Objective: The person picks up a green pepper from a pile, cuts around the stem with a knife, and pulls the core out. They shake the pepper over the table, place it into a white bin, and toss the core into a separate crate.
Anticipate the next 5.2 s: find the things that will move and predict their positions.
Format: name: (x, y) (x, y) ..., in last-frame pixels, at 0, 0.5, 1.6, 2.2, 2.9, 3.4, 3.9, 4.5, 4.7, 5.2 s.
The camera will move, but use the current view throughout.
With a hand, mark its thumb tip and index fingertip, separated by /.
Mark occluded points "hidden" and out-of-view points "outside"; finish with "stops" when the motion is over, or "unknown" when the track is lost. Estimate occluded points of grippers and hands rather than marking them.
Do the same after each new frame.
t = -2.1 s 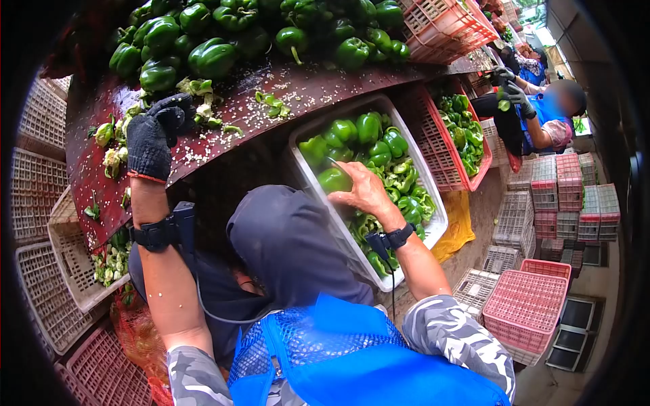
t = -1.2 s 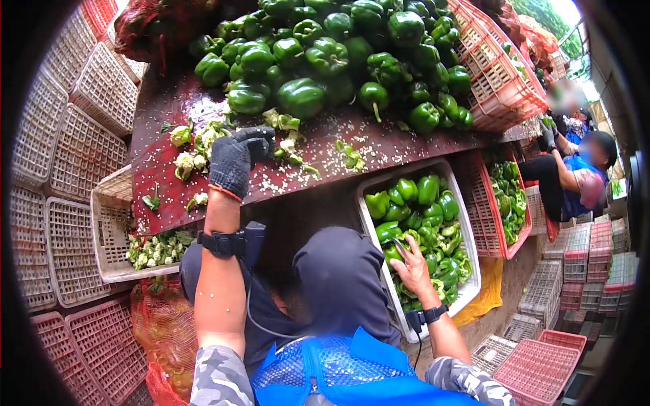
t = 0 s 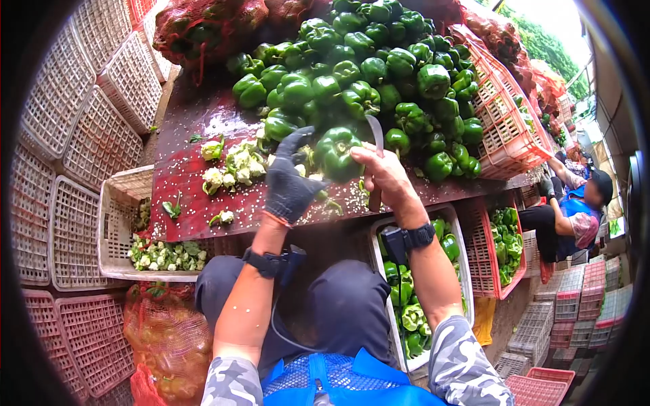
curved paring knife: (377, 150) (365, 163) (351, 218) (359, 178) (366, 186) (388, 182) (414, 192) (412, 247) (411, 260) (400, 224)
large green bell pepper: (337, 154) (324, 174) (311, 172) (331, 180) (332, 188) (329, 190) (281, 160) (284, 164) (290, 169) (331, 211)
left hand: (327, 175)/(311, 129) (329, 180)/(319, 155) (308, 179)/(307, 176) (328, 188)/(327, 162) (331, 191)/(323, 167) (327, 205)/(328, 186) (287, 162)/(285, 151) (277, 158)/(281, 156) (279, 162)/(286, 162) (332, 227)/(336, 214)
right hand: (356, 155)/(349, 147) (350, 166)/(343, 181) (351, 220)/(357, 219) (337, 211)/(344, 164) (340, 214)/(334, 181) (351, 205)/(347, 185) (390, 198)/(387, 182) (405, 276)/(418, 257) (405, 274)/(415, 261) (385, 244)/(398, 211)

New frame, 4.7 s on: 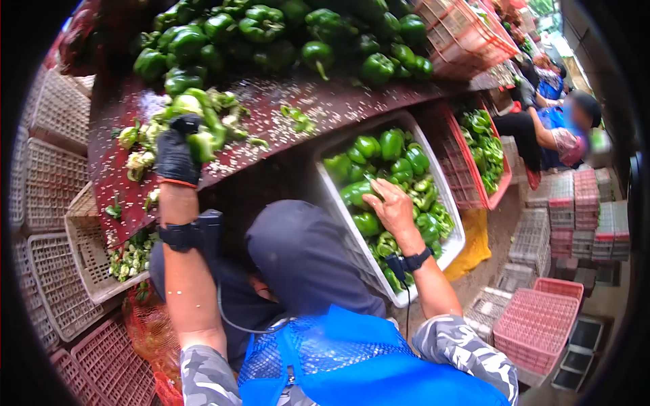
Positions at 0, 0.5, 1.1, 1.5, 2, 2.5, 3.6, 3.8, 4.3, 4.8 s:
curved paring knife: (370, 181) (318, 139) (238, 122) (233, 118) (244, 97) (243, 92) (256, 83) (277, 71) (250, 82) (229, 72)
large green bell pepper: (199, 122) (246, 149) (242, 145) (244, 144) (243, 145) (237, 139) (236, 146) (229, 145) (234, 145) (222, 132)
left hand: (182, 119)/(191, 117) (243, 168)/(245, 151) (234, 139)/(238, 133) (228, 131)/(228, 135) (225, 136)/(224, 138) (225, 132)/(221, 132) (226, 143)/(223, 138) (218, 145)/(215, 135) (222, 138)/(228, 118) (202, 132)/(197, 137)
right hand: (367, 199)/(375, 182) (309, 170)/(310, 124) (242, 137)/(226, 113) (231, 131)/(220, 113) (233, 129)/(226, 110) (231, 125)/(229, 107) (252, 109)/(240, 92) (257, 107)/(255, 88) (240, 122)/(231, 106) (210, 119)/(214, 106)

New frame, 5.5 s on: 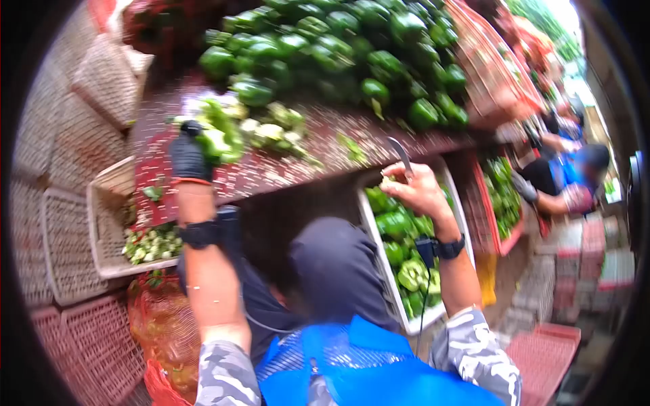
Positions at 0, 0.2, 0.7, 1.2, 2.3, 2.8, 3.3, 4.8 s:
curved paring knife: (403, 158) (434, 205) (427, 166) (463, 226) hidden (408, 217) (400, 223) (274, 66)
large green bell pepper: (218, 133) (219, 131) (362, 160) (427, 224) (394, 225) (392, 225) (389, 225) hidden
left hand: (195, 125)/(201, 127) (203, 116)/(214, 119) (381, 154)/(387, 143) (427, 178)/(440, 155) (233, 159)/(241, 140) (226, 162)/(233, 145) (226, 157)/(234, 141) (212, 116)/(216, 101)
right hand: (384, 188)/(385, 178) (417, 227)/(419, 219) (440, 169)/(403, 152) (446, 228)/(439, 218) (399, 276)/(408, 268) (397, 234)/(403, 212) (390, 239)/(395, 222) (247, 95)/(251, 77)

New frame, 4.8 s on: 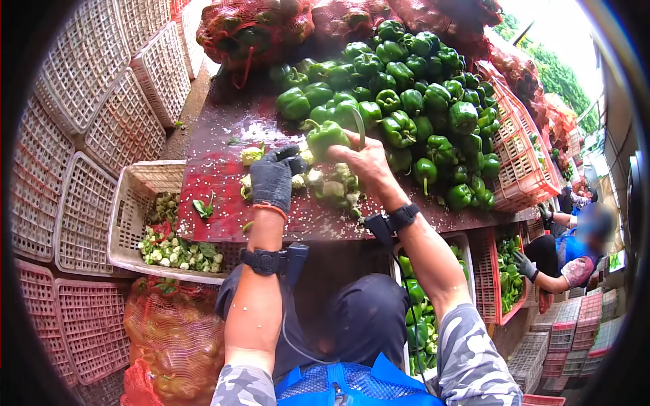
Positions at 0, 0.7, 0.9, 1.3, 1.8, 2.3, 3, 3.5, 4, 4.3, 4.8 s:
curved paring knife: (361, 132) (391, 176) (379, 180) (369, 219) (398, 189) (392, 193) (420, 198) hidden hidden hidden hidden
green bell pepper with stem: (327, 140) (334, 174) (345, 182) (336, 179) (360, 195) (360, 196) (363, 208) (332, 182) (378, 232) (369, 235) (363, 225)
left hand: (290, 158)/(297, 146) (335, 171)/(327, 156) (343, 183)/(342, 163) (337, 182)/(338, 181) (345, 185)/(346, 170) (368, 197)/(363, 179) (350, 198)/(349, 192) (336, 190)/(331, 177) (379, 237)/(389, 226) (362, 238)/(365, 229) (352, 225)/(354, 214)
right hand: (333, 152)/(335, 134) (377, 183)/(367, 186) (383, 184)/(372, 211) (378, 222)/(373, 243) (373, 205)/(381, 171) (371, 204)/(371, 178) (394, 201)/(389, 189) (439, 276)/(450, 263) (428, 260)/(438, 236) (386, 247)/(391, 212) (383, 226)/(381, 205)

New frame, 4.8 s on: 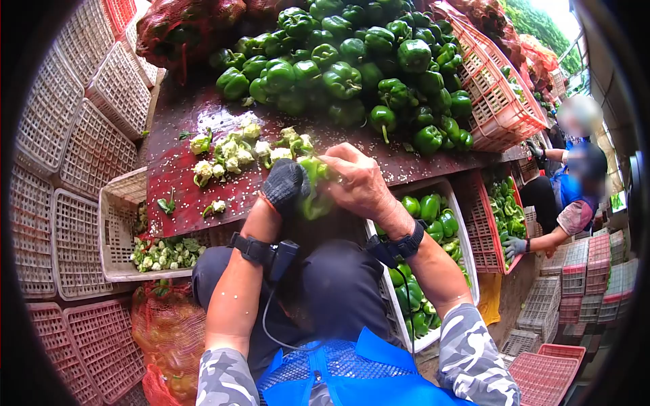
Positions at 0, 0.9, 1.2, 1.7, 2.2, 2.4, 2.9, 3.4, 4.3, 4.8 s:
curved paring knife: hidden (323, 148) (320, 141) (318, 138) (309, 143) (309, 137) (322, 126) (304, 140) (317, 132) (321, 116)
green bell pepper with stem: (314, 187) (308, 180) (304, 175) (302, 173) (304, 175) (304, 174) (299, 170) (295, 178) (291, 172) (286, 160)
left hand: (306, 189)/(305, 177) (304, 172)/(306, 161) (299, 165)/(292, 165) (291, 157)/(286, 161) (296, 164)/(292, 164) (296, 161)/(290, 163) (291, 171)/(285, 168) (297, 181)/(292, 174) (293, 174)/(292, 166) (271, 152)/(278, 153)
right hand: (325, 182)/(315, 160) (312, 173)/(311, 159) (305, 167)/(303, 153) (302, 162)/(301, 147) (306, 171)/(308, 156) (302, 164)/(303, 151) (295, 157)/(295, 144) (305, 170)/(297, 149) (300, 151)/(295, 136) (299, 134)/(300, 124)

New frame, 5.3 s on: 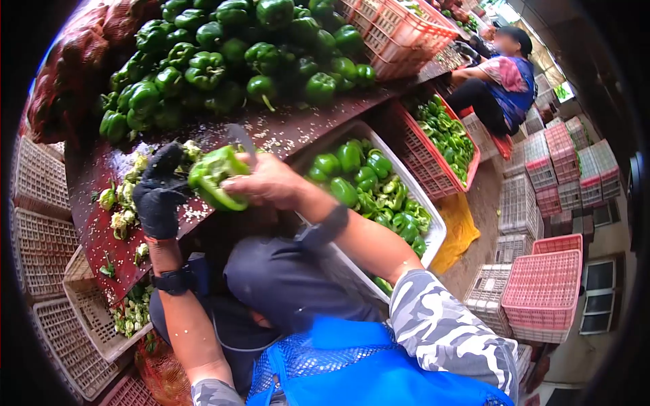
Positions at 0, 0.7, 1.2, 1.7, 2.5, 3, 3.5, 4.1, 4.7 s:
curved paring knife: (247, 147) hidden hidden (178, 128) hidden hidden (209, 138) (321, 125) (311, 151)
bunch of pepper cores and scraps: (130, 188) (130, 188) (130, 188) (160, 180) (148, 192) (127, 304) stops
left hand: (170, 188)/(170, 150) (158, 184)/(161, 153) (130, 192)/(129, 162) (125, 228)/(119, 202) (109, 207)/(102, 191) (74, 304)/(61, 285) (152, 250)/(149, 236) (108, 290)/(109, 298) (140, 280)/(138, 279)
right hand: (228, 185)/(222, 172) (384, 209)/(392, 195) (379, 191)/(392, 182) (185, 162)/(188, 127) (130, 228)/(98, 197) (93, 263)/(85, 248) (202, 168)/(207, 162) (305, 133)/(299, 134) (296, 158)/(291, 160)

